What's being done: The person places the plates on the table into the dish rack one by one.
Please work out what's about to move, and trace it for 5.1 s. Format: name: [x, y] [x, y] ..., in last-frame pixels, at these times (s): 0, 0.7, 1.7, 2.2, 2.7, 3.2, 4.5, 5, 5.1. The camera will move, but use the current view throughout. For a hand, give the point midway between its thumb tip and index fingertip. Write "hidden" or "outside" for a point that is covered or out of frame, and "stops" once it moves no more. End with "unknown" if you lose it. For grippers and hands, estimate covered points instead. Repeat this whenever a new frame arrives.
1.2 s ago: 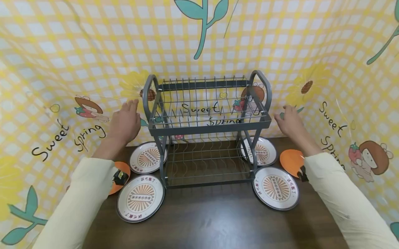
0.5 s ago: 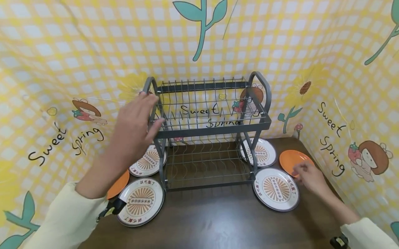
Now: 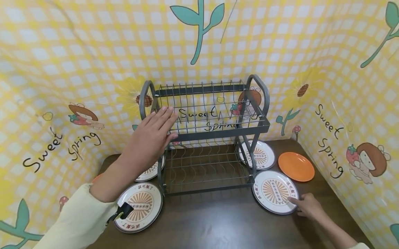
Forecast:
white plate with orange sunburst: [277, 191] [278, 190] [295, 155] [303, 133] [312, 113] [319, 91] [274, 59] [256, 74] [254, 76]

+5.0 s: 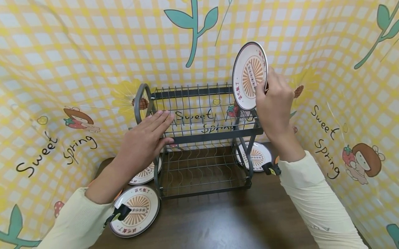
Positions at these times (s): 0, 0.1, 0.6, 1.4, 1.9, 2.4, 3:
white plate with orange sunburst: [250, 76] [248, 78] [245, 87] [249, 88] stops
right hand: [256, 74] [254, 76] [248, 82] [251, 84] [250, 84] [255, 112] [250, 130]

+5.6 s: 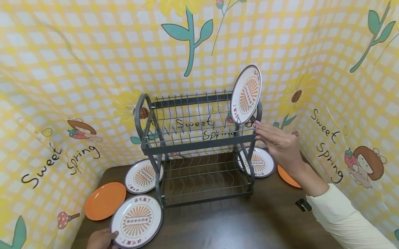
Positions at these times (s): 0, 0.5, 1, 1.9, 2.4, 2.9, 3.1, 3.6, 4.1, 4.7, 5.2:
white plate with orange sunburst: hidden [127, 217] [121, 202] [145, 166] [167, 156] [192, 145] [198, 146] [203, 138] [236, 94] [237, 75] [232, 81]
right hand: [247, 134] [248, 134] [248, 134] [255, 131] [228, 143] [216, 140] [217, 141] [224, 141] [252, 108] [246, 84] [238, 85]

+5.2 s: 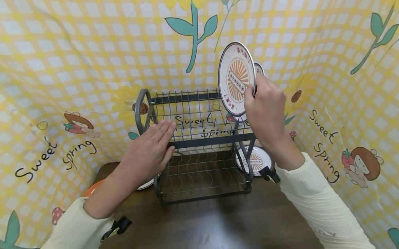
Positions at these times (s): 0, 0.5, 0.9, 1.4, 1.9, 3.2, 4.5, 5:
white plate with orange sunburst: [237, 79] [234, 84] [231, 89] [232, 92] [235, 93] stops
right hand: [242, 83] [239, 87] [235, 89] [236, 93] [242, 89] [246, 88] [279, 147] [266, 166]

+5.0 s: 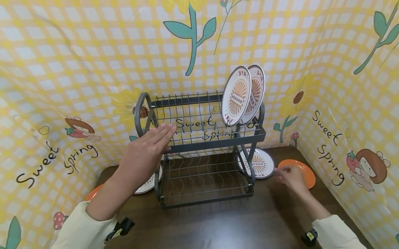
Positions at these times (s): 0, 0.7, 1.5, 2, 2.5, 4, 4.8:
white plate with orange sunburst: [256, 163] [257, 164] [261, 166] [271, 162] [282, 158] [243, 171] [245, 99]
right hand: [268, 169] [262, 171] [264, 171] [276, 168] [291, 165] [263, 177] [263, 120]

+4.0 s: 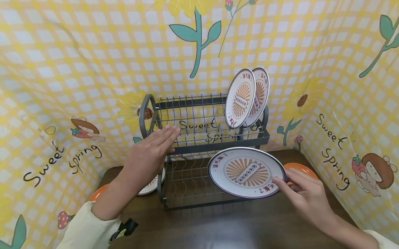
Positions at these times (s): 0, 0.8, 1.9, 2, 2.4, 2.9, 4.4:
white plate with orange sunburst: [247, 173] [252, 102] [228, 87] [228, 91] [226, 97] [227, 98] [229, 100]
right hand: [267, 179] [267, 123] [234, 97] [233, 97] [229, 101] [230, 103] [252, 137]

